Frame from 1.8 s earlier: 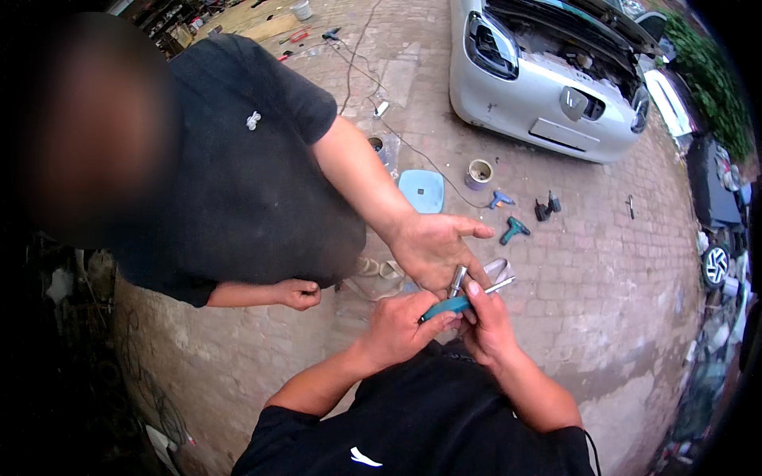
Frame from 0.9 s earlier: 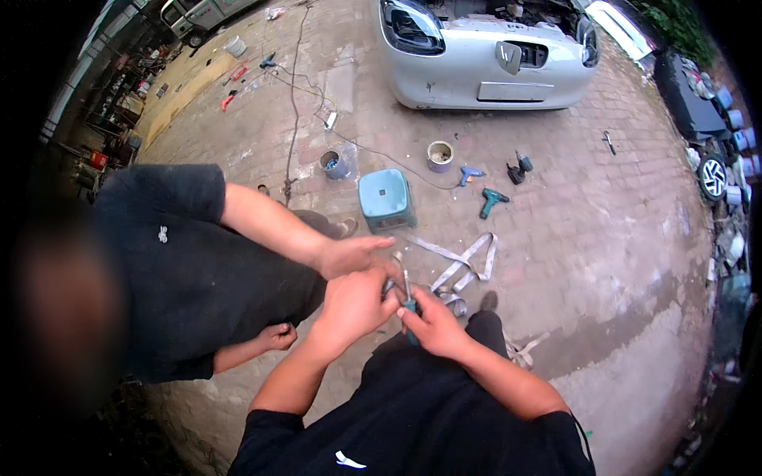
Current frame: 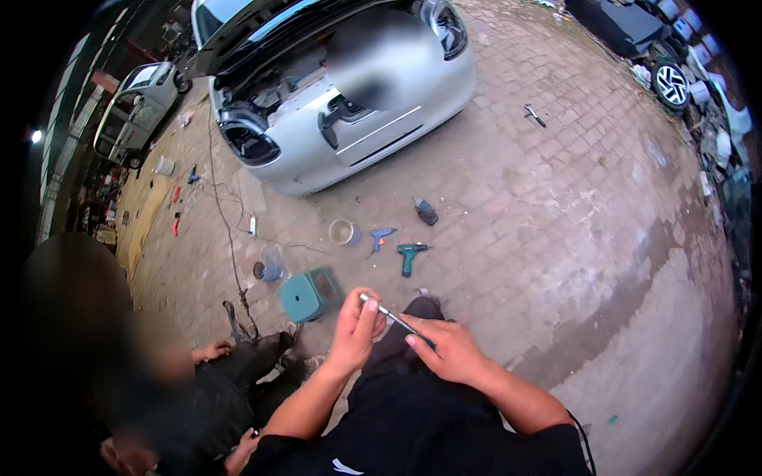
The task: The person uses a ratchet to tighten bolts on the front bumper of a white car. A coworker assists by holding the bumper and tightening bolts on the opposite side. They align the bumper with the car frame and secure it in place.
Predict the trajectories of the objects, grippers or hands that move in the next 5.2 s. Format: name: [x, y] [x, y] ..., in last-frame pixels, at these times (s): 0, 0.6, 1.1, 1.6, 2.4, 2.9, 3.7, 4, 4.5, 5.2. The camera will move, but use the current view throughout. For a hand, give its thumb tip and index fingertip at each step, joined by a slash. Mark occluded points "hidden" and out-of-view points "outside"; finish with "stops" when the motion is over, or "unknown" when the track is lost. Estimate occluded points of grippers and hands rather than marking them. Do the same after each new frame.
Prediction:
teal-handled socket driver: [412, 330] [467, 170] [442, 105] [428, 103] [393, 108] [389, 103] [397, 117] [407, 119] [396, 128] [390, 114]
chrome deep socket: [373, 303] [441, 141] [412, 94] [405, 89] [387, 89] [383, 86] [381, 99] [391, 101] [379, 111] [379, 94]
left hand: [375, 302]/[378, 302] [409, 148]/[416, 143] [390, 96]/[395, 99] [391, 94]/[393, 97] [370, 91]/[375, 91] [371, 89]/[374, 89] [367, 151]/[373, 150] [366, 161]/[373, 158] [363, 171]/[372, 167] [363, 168]/[368, 165]
right hand: [412, 340]/[402, 318] [468, 179]/[470, 167] [450, 110]/[444, 103] [433, 107]/[432, 100] [395, 118]/[398, 109] [393, 110]/[394, 105] [405, 120]/[401, 119] [415, 123]/[411, 122] [404, 131]/[399, 130] [395, 121]/[394, 116]

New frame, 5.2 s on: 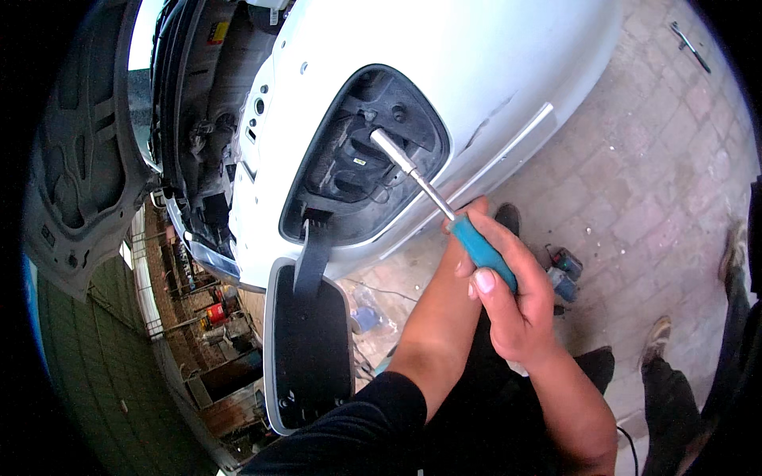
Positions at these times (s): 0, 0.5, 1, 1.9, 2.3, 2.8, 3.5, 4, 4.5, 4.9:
teal-handled socket driver: [460, 225] [447, 197] [419, 148] [423, 161] [418, 146] [422, 156] [432, 176] [434, 190] [427, 179] [430, 201]
chrome deep socket: [391, 149] [385, 115] [379, 103] hidden hidden hidden hidden hidden hidden hidden
left hand: [445, 206]/[451, 196] [455, 209]/[465, 199] [455, 194]/[471, 186] [303, 134]/[343, 125] [339, 120]/[363, 125] [351, 152]/[362, 166] [359, 169]/[358, 181] [355, 171]/[353, 178] stops
right hand: [482, 273]/[476, 222] [463, 247]/[468, 188] [435, 190]/[442, 146] [416, 178]/[429, 167] [407, 155]/[408, 187] [418, 151]/[415, 193] [421, 172]/[422, 218] [411, 195]/[427, 220] [415, 175]/[421, 206] [431, 176]/[418, 222]

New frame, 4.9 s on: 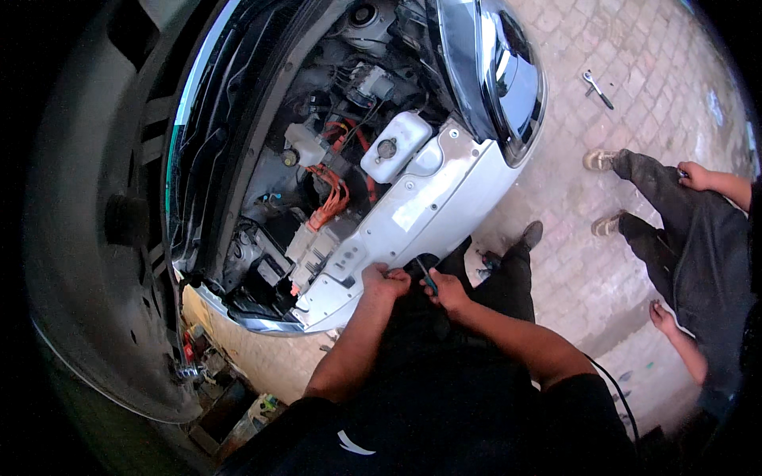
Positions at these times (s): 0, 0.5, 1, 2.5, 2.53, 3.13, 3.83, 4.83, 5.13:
left hand: [384, 266]/[383, 271] [382, 264]/[381, 268] [383, 265]/[383, 270] [380, 266]/[381, 270] [381, 265]/[382, 269] [381, 266]/[383, 269] [380, 261]/[383, 265] [360, 281]/[377, 281] [361, 280]/[375, 279]
right hand: [428, 271]/[424, 288] [423, 269]/[420, 285] [422, 275]/[429, 283] [423, 272]/[426, 285] [423, 271]/[425, 284] [424, 272]/[426, 279] [424, 272]/[431, 272] stops

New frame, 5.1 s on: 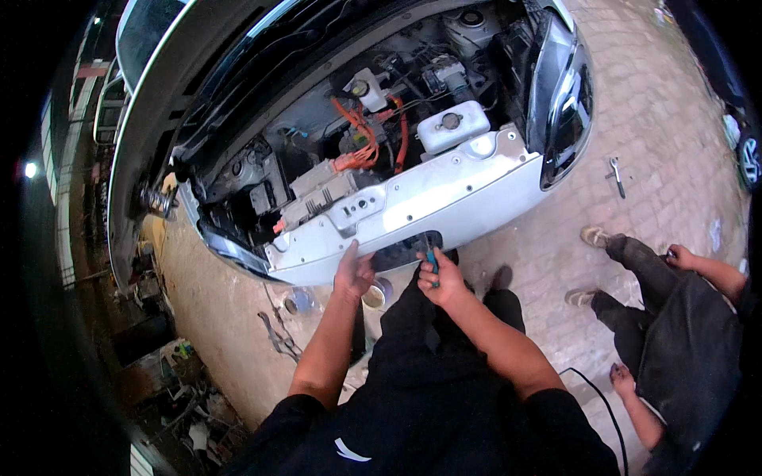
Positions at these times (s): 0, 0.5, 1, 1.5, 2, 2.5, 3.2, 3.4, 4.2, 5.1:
teal-handled socket driver: [431, 257] [429, 255] [429, 326] [377, 331] [390, 381] [396, 341] [375, 271] [371, 272] [365, 272] [365, 270]
chrome deep socket: hidden hidden [393, 306] [347, 310] [359, 370] [369, 319] [362, 261] [363, 263] [358, 261] hidden
left hand: [353, 241]/[366, 247] [389, 315]/[389, 302] [369, 306]/[371, 297] [333, 302]/[340, 294] [341, 368]/[343, 357] [352, 316]/[347, 294] [313, 275]/[301, 254] [303, 296]/[294, 279] [342, 327]/[346, 319] [363, 243]/[352, 202]
right hand: [431, 251]/[425, 259] [428, 242]/[423, 255] [432, 334]/[428, 320] [379, 341]/[381, 327] [394, 387]/[393, 373] [403, 350]/[404, 340] [381, 280]/[383, 271] [374, 279]/[379, 271] [366, 276]/[375, 273] [367, 271]/[364, 271]

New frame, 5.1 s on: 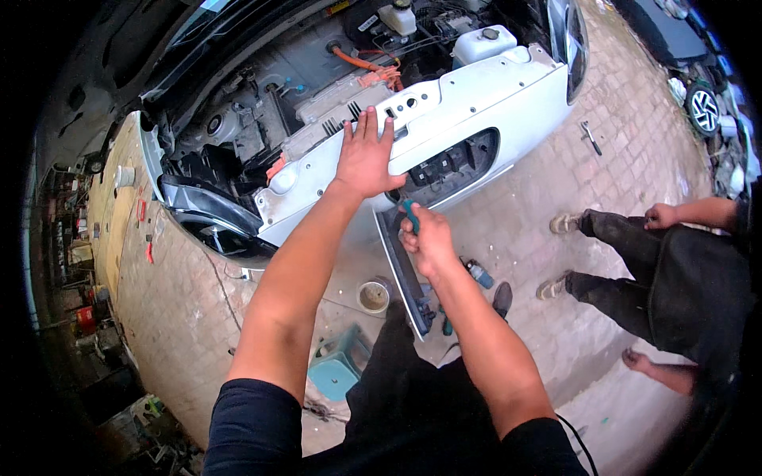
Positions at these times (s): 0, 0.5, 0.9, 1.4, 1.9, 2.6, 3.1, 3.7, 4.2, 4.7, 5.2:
teal-handled socket driver: [407, 207] [407, 203] [403, 202] [407, 206] [409, 211] [406, 214] [411, 211] [406, 212] [413, 212] [425, 205] [420, 211]
left hand: [400, 174]/[388, 118] [399, 173]/[389, 114] [398, 171]/[387, 112] [399, 171]/[387, 113] [396, 172]/[386, 114] [397, 176]/[385, 117] [400, 177]/[389, 118] [398, 175]/[385, 116] [407, 175]/[393, 116] [415, 172]/[400, 116] [353, 209]/[308, 158]
right hand: [412, 205]/[405, 211] [406, 207]/[405, 212] [399, 211]/[409, 206] [406, 214]/[419, 211] [410, 215]/[423, 216] [413, 212]/[403, 223] [412, 213]/[416, 217] [409, 212]/[412, 216] [426, 210]/[407, 220] [436, 209]/[424, 220] [433, 210]/[425, 212]

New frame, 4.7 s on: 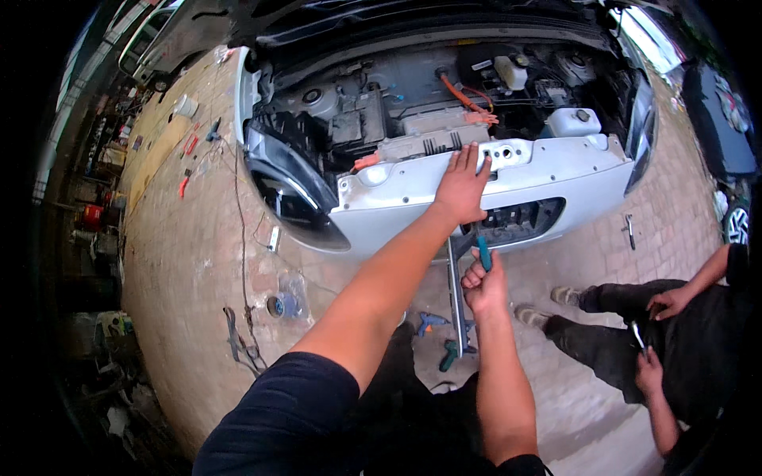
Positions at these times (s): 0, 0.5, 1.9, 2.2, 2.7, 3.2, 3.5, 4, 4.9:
teal-handled socket driver: [482, 244] [476, 248] [508, 243] [518, 238] [518, 242] [493, 242] [485, 243] [484, 356] [463, 391]
chrome deep socket: hidden hidden hidden hidden hidden hidden hidden [471, 319] [475, 351]
left hand: [483, 213]/[488, 160] [421, 225]/[398, 164] [444, 212]/[410, 164] [447, 213]/[413, 163] [447, 212]/[413, 163] [442, 214]/[409, 165] [434, 215]/[402, 165] [414, 195]/[390, 165] [343, 381]/[340, 367]
right hand: [491, 251]/[476, 257] [489, 251]/[480, 250] [516, 240]/[506, 249] [525, 239]/[502, 246] [520, 240]/[498, 248] [499, 247]/[496, 253] [490, 249]/[485, 251] [490, 365]/[485, 358] [446, 389]/[446, 389]

